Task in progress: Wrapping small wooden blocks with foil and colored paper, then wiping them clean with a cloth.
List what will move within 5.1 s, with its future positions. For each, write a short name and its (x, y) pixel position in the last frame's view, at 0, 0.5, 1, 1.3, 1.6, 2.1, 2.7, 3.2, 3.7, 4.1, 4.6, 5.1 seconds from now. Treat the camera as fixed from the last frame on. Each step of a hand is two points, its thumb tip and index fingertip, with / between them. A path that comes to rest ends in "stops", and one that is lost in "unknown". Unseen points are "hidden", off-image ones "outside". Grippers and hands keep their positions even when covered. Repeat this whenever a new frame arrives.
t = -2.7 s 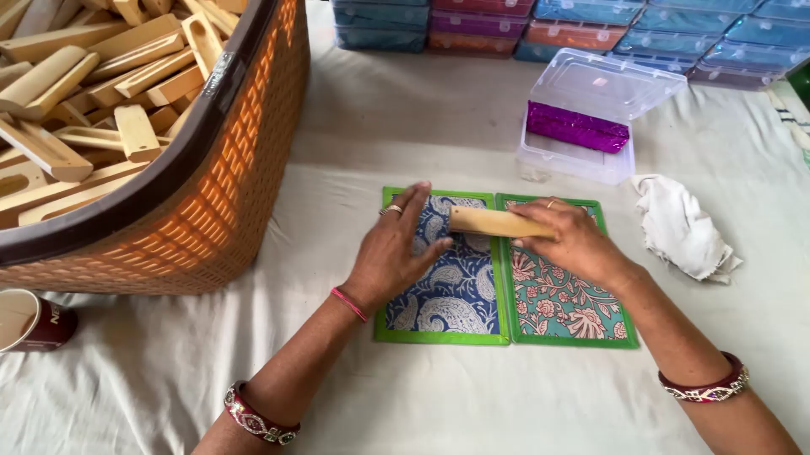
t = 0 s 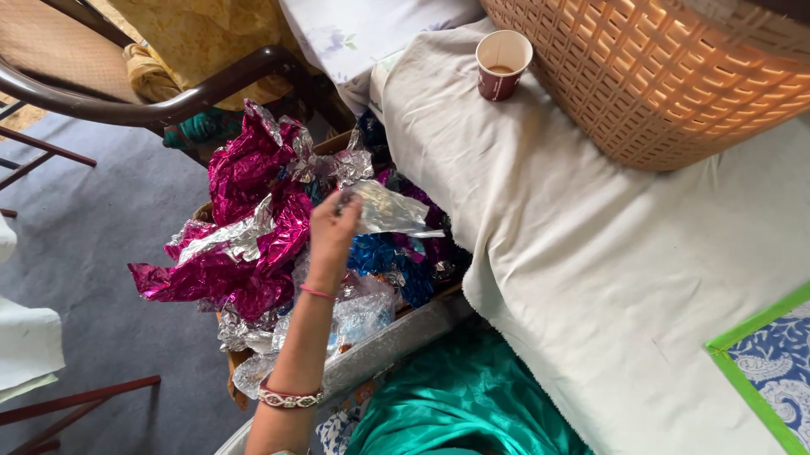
blue and silver foil sheet: (386, 259) (386, 259) (386, 259) (386, 259) (386, 259) (379, 249) (359, 228) (377, 234) (415, 271) stops
teal and silver foil scrap: (390, 211) (365, 208) (350, 179) (408, 198) (436, 181) (429, 221) (443, 272) (551, 159) (636, 222) (558, 285) (420, 284) (310, 283)
purple and silver foil scrap: hidden hidden hidden (411, 243) (411, 243) (411, 243) (389, 209) (480, 154) (536, 185) (453, 127) (454, 143) (424, 114)
left hand: (362, 200)/(366, 205) (324, 192)/(324, 183) (314, 176)/(317, 154) (360, 182)/(370, 159) (382, 216)/(372, 171) (375, 250)/(366, 235) (321, 203)/(330, 206) (351, 220)/(345, 204) (382, 198)/(354, 149) (418, 182)/(422, 171) (412, 193)/(425, 195) (383, 175)/(392, 169)

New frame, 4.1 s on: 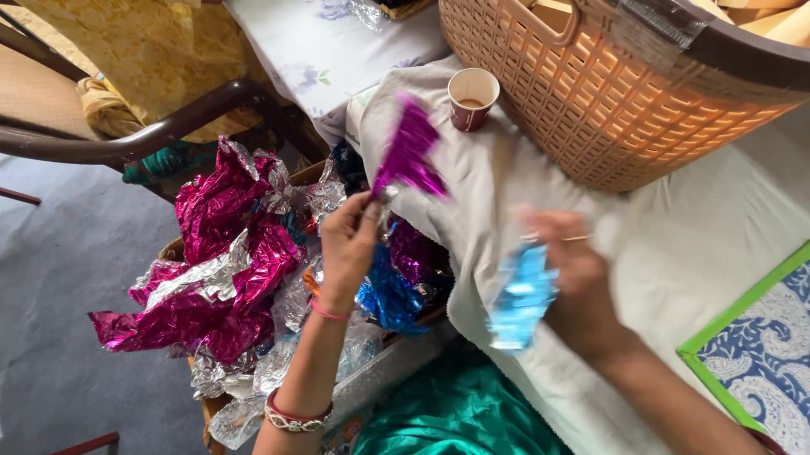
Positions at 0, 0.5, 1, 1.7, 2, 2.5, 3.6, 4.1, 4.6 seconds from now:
blue and silver foil sheet: (390, 293) (390, 293) (390, 293) (460, 223) (466, 222) (680, 202) outside outside outside
teal and silver foil scrap: (523, 294) (392, 306) (280, 316) (280, 316) (280, 316) (280, 316) hidden hidden hidden
purple and silver foil scrap: (409, 152) (410, 168) (381, 140) (344, 179) (337, 203) (337, 213) hidden hidden hidden
left hand: (382, 205)/(385, 193) (377, 215)/(390, 216) (347, 200)/(356, 193) (324, 239)/(322, 216) (429, 265)/(385, 189) (370, 264)/(374, 236) unknown
right hand: (514, 261)/(524, 214) (430, 225)/(419, 166) (431, 246)/(450, 212) (511, 234)/(506, 238) (518, 233)/(509, 236) (705, 275)/(697, 267) outside outside outside

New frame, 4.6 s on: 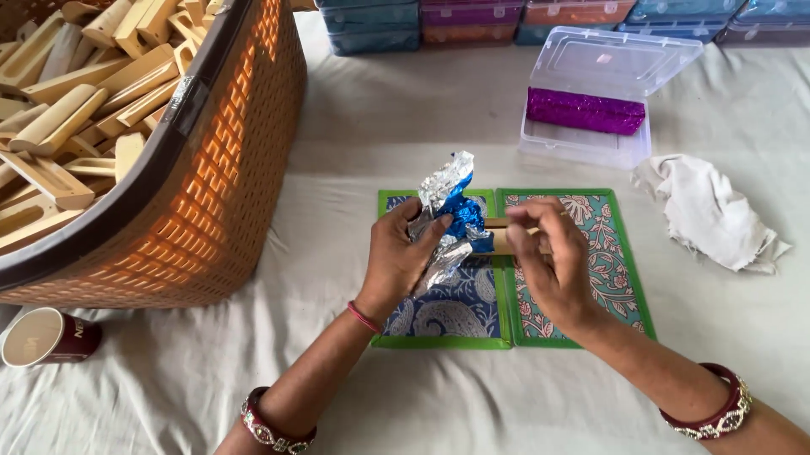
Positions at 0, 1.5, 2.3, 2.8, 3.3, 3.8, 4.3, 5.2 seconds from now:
blue and silver foil sheet: (449, 221) (452, 240) (448, 248) (462, 227) (443, 213) (523, 226) (485, 304) (453, 290)
left hand: (451, 219)/(446, 216) (414, 204)/(416, 208) (432, 214)/(434, 216) (413, 206)/(415, 215) (457, 250)/(454, 232) (455, 260)/(463, 214) (489, 285)/(420, 152) (415, 201)/(414, 205)
right hand: (511, 227)/(505, 214) (538, 216)/(536, 194) (483, 252)/(483, 237) (529, 203)/(522, 197) (479, 243)/(496, 217) (587, 170)/(583, 170) (511, 203)/(503, 202) (463, 273)/(470, 261)

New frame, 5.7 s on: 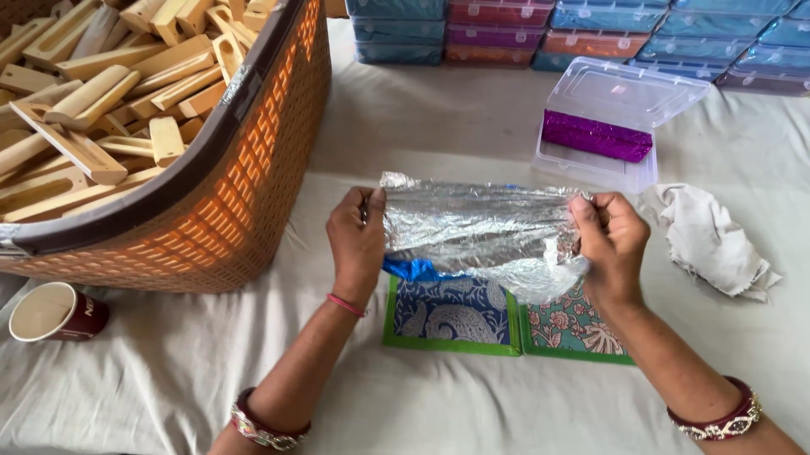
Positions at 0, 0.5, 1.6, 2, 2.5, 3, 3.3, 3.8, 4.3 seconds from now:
two-piece wooden block: (530, 248) (530, 248) (530, 248) (551, 249) (679, 264) stops
blue and silver foil sheet: (481, 236) (477, 239) (410, 187) (429, 204) (526, 315) (502, 292) (495, 279) (476, 276) (485, 279)
left hand: (381, 188)/(383, 204) (378, 189)/(384, 203) (352, 225)/(334, 132) (358, 231)/(361, 142) (433, 278)/(479, 205) (474, 214)/(501, 177) (529, 268)/(525, 223) (499, 260)/(479, 203) (500, 264)/(470, 201)
right hand: (577, 207)/(573, 213) (574, 216)/(572, 216) (547, 244)/(549, 193) (568, 273)/(561, 241) (577, 241)/(555, 190) (529, 271)/(522, 246) (536, 274)/(533, 254) (471, 255)/(482, 197) (483, 235)/(499, 197)

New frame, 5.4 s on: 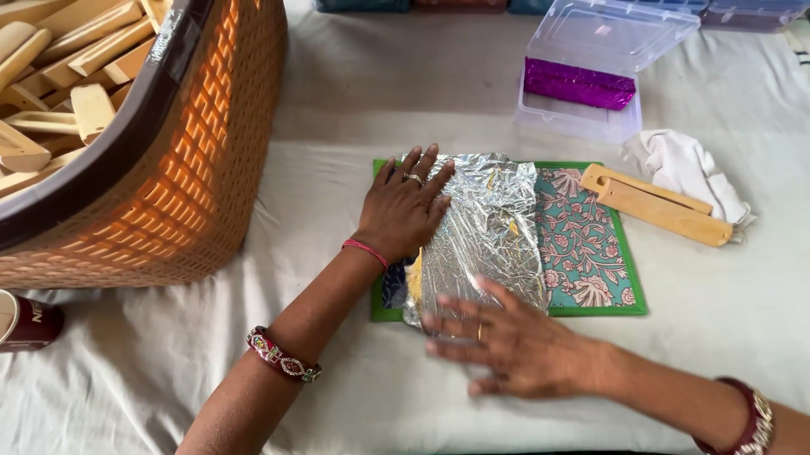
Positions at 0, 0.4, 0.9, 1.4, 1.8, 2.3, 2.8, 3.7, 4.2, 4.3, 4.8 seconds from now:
left hand: (447, 198)/(449, 162) (447, 198)/(449, 161) (458, 206)/(453, 148) (514, 226)/(491, 180) (416, 245)/(396, 194) (419, 332)/(415, 279) (390, 349)/(399, 327) (499, 240)/(497, 197) (504, 246)/(495, 197) stops
right hand: (467, 391)/(428, 343) (452, 245)/(470, 186) (464, 259)/(494, 193) (494, 269)/(510, 183) (516, 277)/(523, 187) (514, 280)/(522, 190) (514, 281)/(519, 192) (525, 300)/(518, 198) (553, 364)/(541, 334) (580, 380)/(584, 357) (619, 313)/(607, 285)

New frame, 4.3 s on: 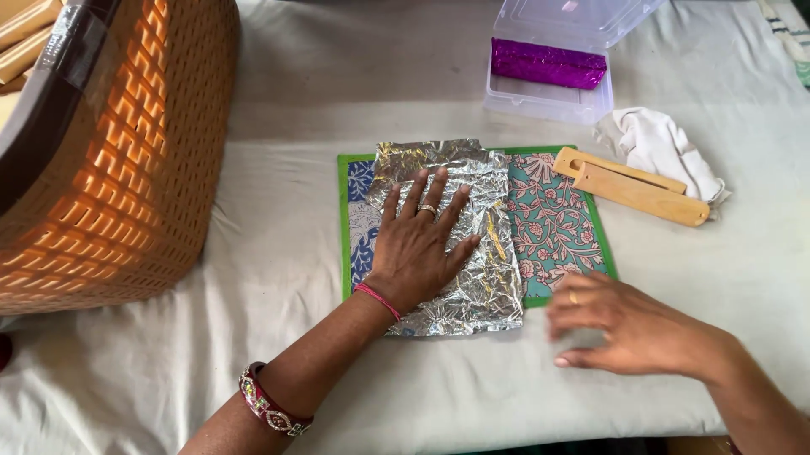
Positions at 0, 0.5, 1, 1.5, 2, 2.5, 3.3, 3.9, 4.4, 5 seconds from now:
two-piece wooden block: (634, 187) (634, 187) (617, 186) (613, 170) (602, 167) (481, 160) (428, 165) (439, 166) stops
blue and silver foil sheet: (449, 238) (447, 240) (448, 241) (449, 240) (446, 237) (444, 236) (437, 241) (443, 229) (444, 215) (446, 223)
left hand: (475, 236)/(465, 185) (477, 236)/(466, 186) (475, 236)/(464, 186) (476, 235)/(464, 186) (472, 234)/(460, 182) (473, 234)/(457, 182) (360, 160)/(365, 144) (380, 167)/(379, 153) (379, 171)/(379, 155) (378, 174)/(378, 157)
right hand: (559, 367)/(562, 343) (594, 298)/(581, 269) (626, 213)/(640, 187) (613, 185)/(620, 155) (596, 187)/(600, 146) (477, 190)/(467, 143) (435, 188)/(414, 150) (480, 168)/(469, 145) (485, 190)/(477, 150) (484, 160)/(472, 132)

